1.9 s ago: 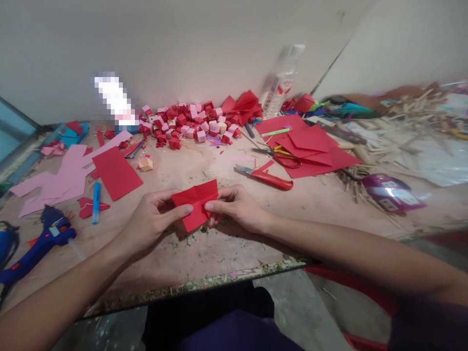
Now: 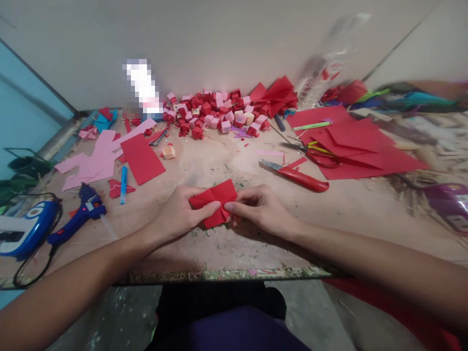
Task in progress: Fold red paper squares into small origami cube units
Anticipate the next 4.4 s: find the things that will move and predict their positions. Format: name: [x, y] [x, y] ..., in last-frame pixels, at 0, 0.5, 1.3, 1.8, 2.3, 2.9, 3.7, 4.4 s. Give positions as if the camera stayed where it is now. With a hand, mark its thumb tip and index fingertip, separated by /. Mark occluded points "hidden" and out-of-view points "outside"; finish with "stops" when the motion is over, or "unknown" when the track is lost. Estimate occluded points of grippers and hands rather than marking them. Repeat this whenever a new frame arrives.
creased red origami paper: [215, 202] [213, 202] [212, 200] [208, 197] [213, 195] [210, 185] [211, 186] [212, 190]
left hand: [221, 203]/[218, 212] [221, 204]/[217, 215] [218, 200]/[213, 212] [216, 198]/[207, 209] [216, 204]/[213, 209] [219, 193]/[215, 197] [221, 194]/[212, 197] [220, 198]/[214, 203]
right hand: [220, 207]/[232, 219] [221, 207]/[230, 218] [218, 212]/[224, 226] [218, 216]/[225, 223] [217, 209]/[226, 217] [229, 191]/[227, 204] [238, 191]/[230, 187] [229, 195]/[219, 187]

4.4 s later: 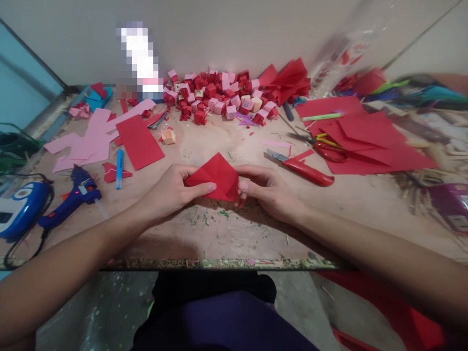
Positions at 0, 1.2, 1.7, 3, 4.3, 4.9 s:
creased red origami paper: [216, 178] [218, 186] [214, 180] [209, 180] [210, 180] [214, 189]
left hand: [224, 187]/[216, 192] [228, 194]/[218, 204] [224, 188]/[215, 200] [219, 186]/[216, 190] [219, 186]/[214, 195] [222, 197]/[208, 207]
right hand: [233, 184]/[223, 175] [222, 191]/[230, 200] [222, 192]/[230, 203] [223, 193]/[227, 202] [220, 195]/[228, 207] [222, 195]/[238, 212]

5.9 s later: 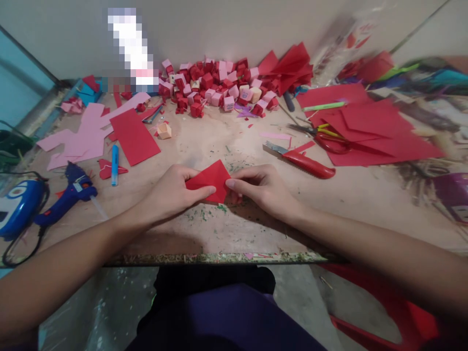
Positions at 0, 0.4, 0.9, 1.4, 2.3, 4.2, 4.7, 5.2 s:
creased red origami paper: [211, 181] [213, 178] [220, 165] [212, 156] [213, 158] [220, 164] [218, 163] [215, 161]
left hand: [217, 188]/[203, 200] [216, 182]/[213, 186] [221, 179]/[218, 179] [213, 167]/[207, 174] [209, 165]/[205, 170] [211, 169]/[209, 174] stops
right hand: [223, 183]/[226, 195] [224, 188]/[228, 198] [221, 188]/[229, 202] [240, 161]/[233, 182] [234, 170]/[231, 189] unknown

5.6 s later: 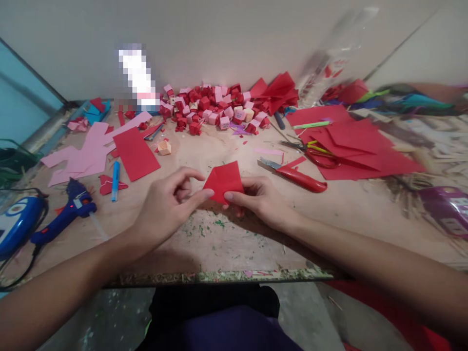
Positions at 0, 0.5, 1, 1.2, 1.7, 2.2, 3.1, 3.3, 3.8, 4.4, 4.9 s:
creased red origami paper: [224, 182] [221, 182] [225, 180] [222, 181] [213, 174] [214, 179] [214, 187] [214, 185] [210, 182] stops
right hand: [219, 196]/[224, 206] [221, 193]/[225, 205] [223, 191]/[228, 204] [222, 193]/[228, 205] [236, 183]/[229, 194] [227, 198]/[223, 194] [216, 200]/[223, 207] [216, 196]/[224, 208] [217, 204]/[220, 212] [216, 203]/[223, 214] [217, 197]/[225, 211]

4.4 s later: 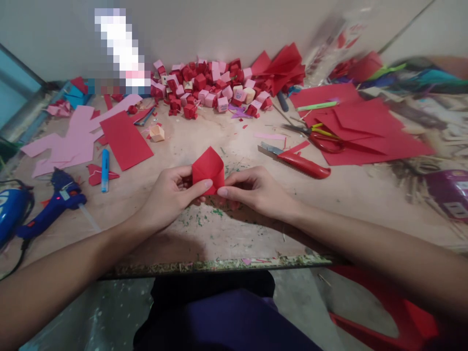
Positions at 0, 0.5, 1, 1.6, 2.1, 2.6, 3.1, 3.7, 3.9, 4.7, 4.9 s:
creased red origami paper: [208, 170] [207, 172] [208, 175] [209, 175] [206, 177] [205, 175] [206, 177] [207, 176] [208, 177] [210, 179] [210, 180]
left hand: [216, 184]/[212, 185] [217, 185]/[213, 189] [218, 187]/[217, 188] [220, 189]/[218, 190] [219, 191]/[217, 189] [214, 182]/[211, 187] [216, 185]/[213, 188] [218, 186]/[212, 191] [218, 187]/[211, 194] [217, 189]/[209, 198] [217, 190]/[211, 198]
right hand: [214, 191]/[222, 202] [215, 185]/[224, 200] [218, 179]/[223, 199] [220, 182]/[225, 198] [215, 186]/[225, 200] [216, 192]/[224, 204] [214, 193]/[220, 202] [215, 194]/[221, 200] [216, 194]/[223, 201] [216, 191]/[224, 200] [215, 190]/[224, 199]

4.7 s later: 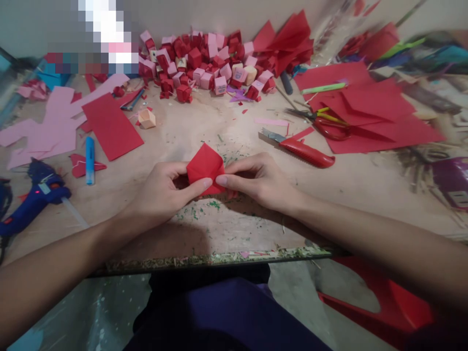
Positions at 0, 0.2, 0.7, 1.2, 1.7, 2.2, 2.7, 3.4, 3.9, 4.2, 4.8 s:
creased red origami paper: [205, 169] [206, 170] [208, 174] [209, 175] [211, 182] [211, 185] [209, 189] [205, 184] [208, 183] [208, 186] [208, 187]
left hand: [214, 180]/[206, 189] [213, 181]/[208, 190] [215, 183]/[214, 187] [214, 178]/[213, 179] [207, 170]/[208, 166] [205, 165]/[210, 170] [208, 174]/[209, 175] [211, 172]/[210, 177] [212, 172]/[212, 175] [212, 176]/[214, 178] [214, 178]/[216, 180]
right hand: [213, 182]/[222, 192] [212, 181]/[222, 191] [214, 171]/[228, 190] [216, 169]/[223, 183] [216, 173]/[217, 178] [221, 173]/[209, 173] [214, 175]/[211, 180] [213, 177]/[215, 185] [213, 179]/[214, 187] [212, 185]/[214, 192] [209, 186]/[214, 192]

